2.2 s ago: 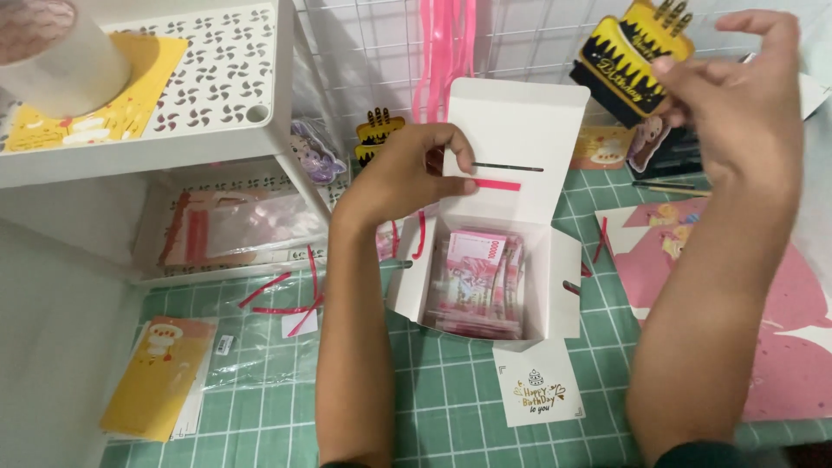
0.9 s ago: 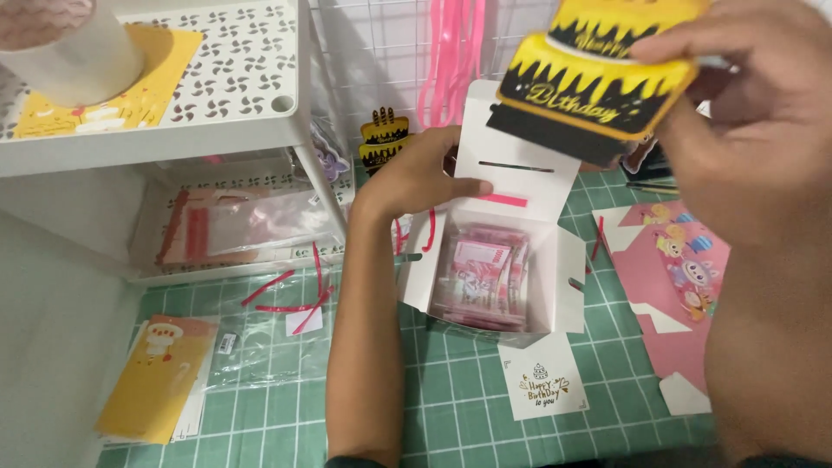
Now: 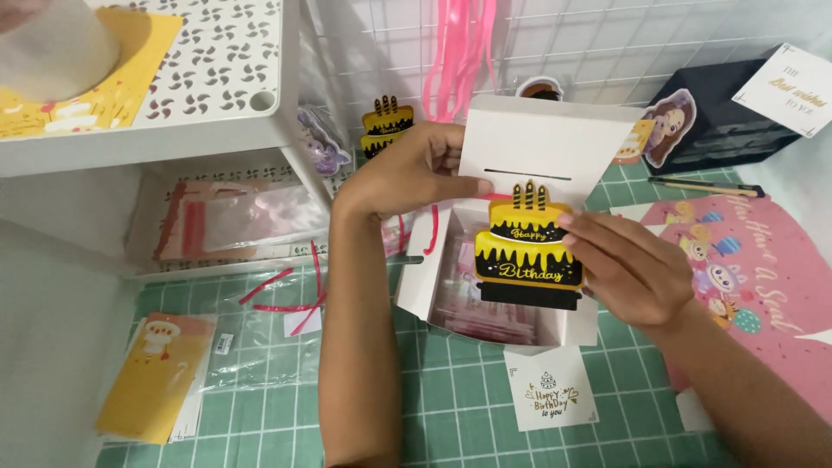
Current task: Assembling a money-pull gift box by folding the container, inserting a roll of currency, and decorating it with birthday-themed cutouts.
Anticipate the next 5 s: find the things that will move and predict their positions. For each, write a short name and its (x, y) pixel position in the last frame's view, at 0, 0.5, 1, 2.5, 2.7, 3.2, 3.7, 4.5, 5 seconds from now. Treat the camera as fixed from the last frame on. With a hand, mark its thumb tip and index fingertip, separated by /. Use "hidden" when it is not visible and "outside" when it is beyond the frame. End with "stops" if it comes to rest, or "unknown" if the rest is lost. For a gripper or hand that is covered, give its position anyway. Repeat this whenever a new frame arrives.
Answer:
yellow and black birthday cake cutout: (529, 247) (540, 223) (529, 223) (515, 242) (534, 286) (607, 83) (581, 109) (566, 111) (558, 112)
cardboard gift box with slotted lid: (507, 234) (506, 259) (505, 273) (505, 286) (493, 241) (505, 264) stops
left hand: (493, 192)/(502, 178) (497, 201)/(514, 180) (495, 201)/(500, 200) (504, 181)/(500, 195) (497, 181)/(512, 175) (494, 170)/(515, 151) (503, 182)/(513, 154) (504, 187)/(510, 162) (503, 187)/(507, 166)
right hand: (536, 272)/(572, 243) (582, 216)/(585, 217) (569, 210)/(577, 209) (573, 249)/(557, 250) (568, 296)/(597, 291) (641, 95)/(620, 95) (582, 150)/(602, 158) (579, 158)/(578, 146) (583, 174)/(573, 153)

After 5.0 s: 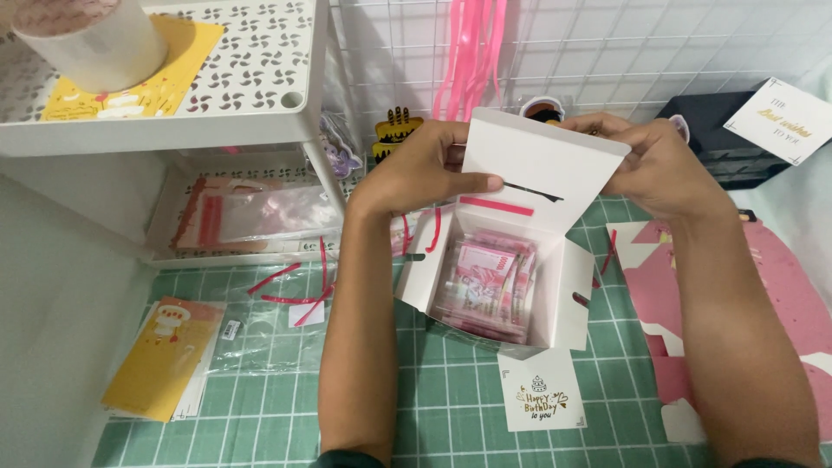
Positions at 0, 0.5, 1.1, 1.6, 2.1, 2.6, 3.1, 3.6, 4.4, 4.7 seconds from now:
yellow and black birthday cake cutout: (555, 124) (548, 162) (541, 205) (541, 212) (542, 210) (550, 210) (548, 210) (545, 213) (545, 220) (546, 220)
cardboard gift box with slotted lid: (501, 252) (501, 253) (510, 255) (512, 257) (511, 254) (514, 257) stops
left hand: (502, 186)/(506, 168) (504, 187)/(511, 165) (509, 183)/(486, 185) (502, 188)/(464, 179) (499, 181)/(490, 175) (498, 187)/(493, 178) (500, 184)/(504, 174) (497, 190)/(503, 180) (513, 186)/(487, 184) (512, 185)/(484, 180)
right hand: (576, 181)/(568, 161) (572, 169)/(559, 146) (572, 174)/(556, 132) (569, 174)/(550, 137) (571, 169)/(553, 141) (578, 153)/(549, 136) (580, 152)/(553, 142) (584, 162)/(550, 146) (560, 183)/(539, 163) (558, 185)/(536, 163)

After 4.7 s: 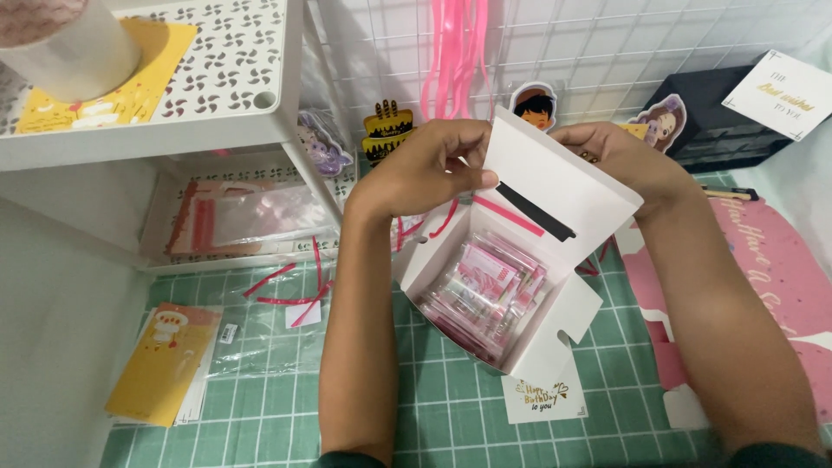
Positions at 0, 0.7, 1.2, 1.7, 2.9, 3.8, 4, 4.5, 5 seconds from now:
yellow and black birthday cake cutout: (537, 212) (535, 217) (539, 218) (539, 218) (539, 211) (562, 135) (548, 123) (545, 106) (550, 154)
left hand: (498, 179)/(468, 175) (498, 179)/(472, 177) (502, 183)/(470, 178) (503, 182)/(477, 179) (512, 212)/(531, 188) (505, 196)/(526, 188) (502, 190)/(517, 184) (506, 191)/(522, 179) (491, 235)/(527, 194)
right hand: (547, 176)/(525, 154) (549, 173)/(521, 158) (553, 177)/(530, 159) (552, 173)/(528, 161) (587, 131)/(536, 137) (560, 146)/(545, 123) (569, 129)/(560, 114) (585, 146)/(573, 116) (604, 137)/(591, 105)

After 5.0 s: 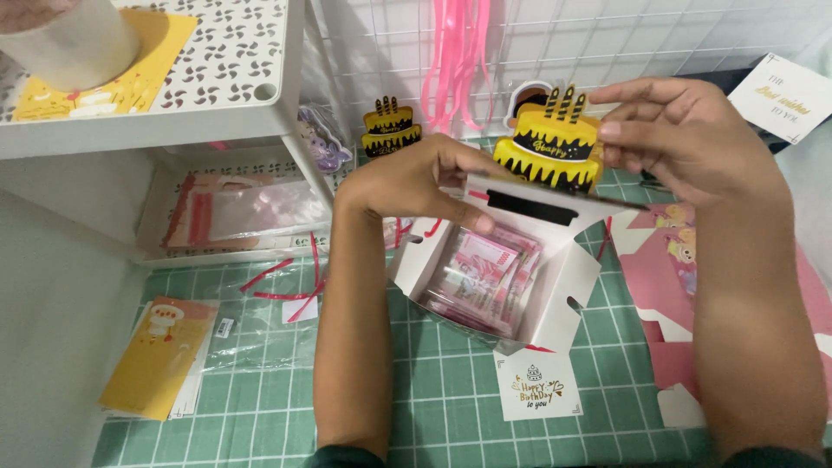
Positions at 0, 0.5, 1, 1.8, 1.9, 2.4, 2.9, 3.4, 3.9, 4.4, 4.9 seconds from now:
yellow and black birthday cake cutout: (550, 151) (532, 199) (531, 194) (539, 157) (539, 145) (531, 102) (529, 184) (527, 186) (524, 122) (531, 122) (545, 121)
cardboard gift box with slotted lid: (497, 266) (500, 275) (501, 276) (502, 263) (500, 258) (505, 254) (513, 248) stops
left hand: (490, 230)/(526, 189) (439, 259)/(516, 235) (475, 210)/(469, 213) (466, 208)/(488, 184) (477, 206)/(481, 185) (482, 187)/(427, 172) (486, 186)/(431, 174) (485, 188)/(434, 181) (480, 191)/(426, 185) (480, 190)/(432, 192) (486, 182)/(425, 177)
right hand: (604, 134)/(591, 103) (587, 175)/(558, 127) (557, 203)/(544, 122) (567, 160)/(570, 109) (569, 146)/(583, 99) (574, 141)/(572, 118) (607, 173)/(595, 160) (604, 165)/(570, 156) (576, 166)/(568, 111) (564, 168)/(553, 111) (568, 165)/(559, 109)

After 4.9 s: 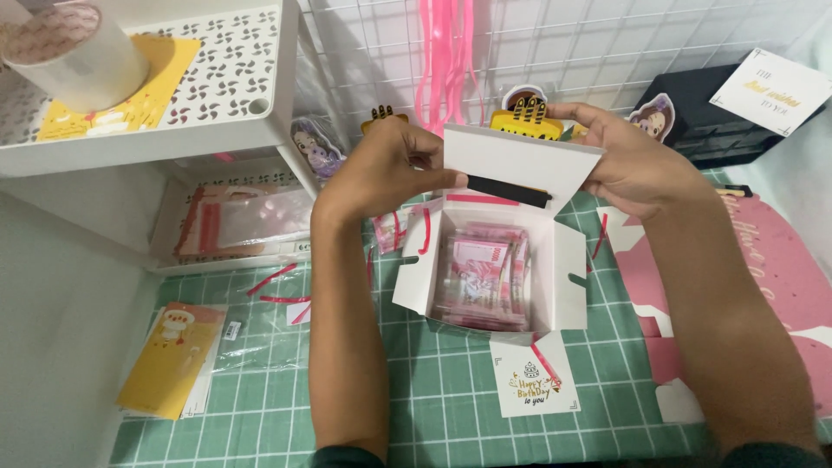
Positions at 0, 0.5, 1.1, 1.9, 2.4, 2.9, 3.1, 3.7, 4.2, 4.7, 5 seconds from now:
yellow and black birthday cake cutout: (525, 124) (525, 122) (527, 117) (535, 107) (554, 92) (562, 90) (567, 87) (574, 86) (558, 101) (553, 113) (550, 98)
left hand: (466, 183)/(407, 180) (463, 185)/(415, 185) (463, 183)/(416, 181) (461, 201)/(463, 179) (466, 210)/(448, 205) (448, 216)/(445, 189) (451, 211)/(450, 186) (462, 203)/(458, 168) (479, 212)/(432, 193) (511, 215)/(482, 240) (518, 205)/(500, 228)
right hand: (547, 165)/(540, 112) (547, 164)/(543, 109) (549, 160)/(545, 110) (537, 130)/(538, 114) (557, 124)/(561, 94) (569, 128)/(596, 72) (575, 128)/(622, 46) (645, 87)/(577, 124) (564, 171)/(561, 170) (560, 183)/(557, 187) (556, 175)/(540, 157)

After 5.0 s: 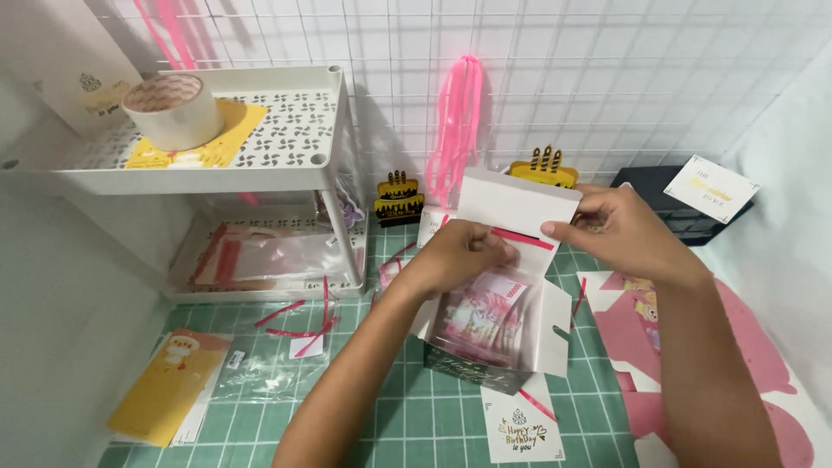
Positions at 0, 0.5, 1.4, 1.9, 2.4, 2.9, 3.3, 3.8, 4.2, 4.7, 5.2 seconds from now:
yellow and black birthday cake cutout: (541, 173) (543, 175) (542, 173) (543, 175) (540, 177) (544, 178) (543, 180) (541, 185) (543, 175) (534, 181) (521, 191)
left hand: (516, 251)/(501, 268) (514, 246)/(525, 258) (503, 242)/(514, 254) (500, 241)/(508, 249) (499, 238)/(509, 247) (495, 244)/(500, 251) (492, 241)/(502, 247) (493, 234)/(502, 239) (497, 237)/(504, 243) (494, 235)/(503, 243) (498, 237)/(501, 252)
right hand: (545, 227)/(533, 215) (549, 225)/(535, 217) (549, 223)/(537, 214) (550, 225)/(546, 227) (550, 228)/(553, 238) (552, 230)/(547, 231) (551, 231)/(549, 234) (548, 236)/(553, 237) (578, 197)/(541, 207) (547, 212)/(525, 214) (537, 243)/(526, 242)

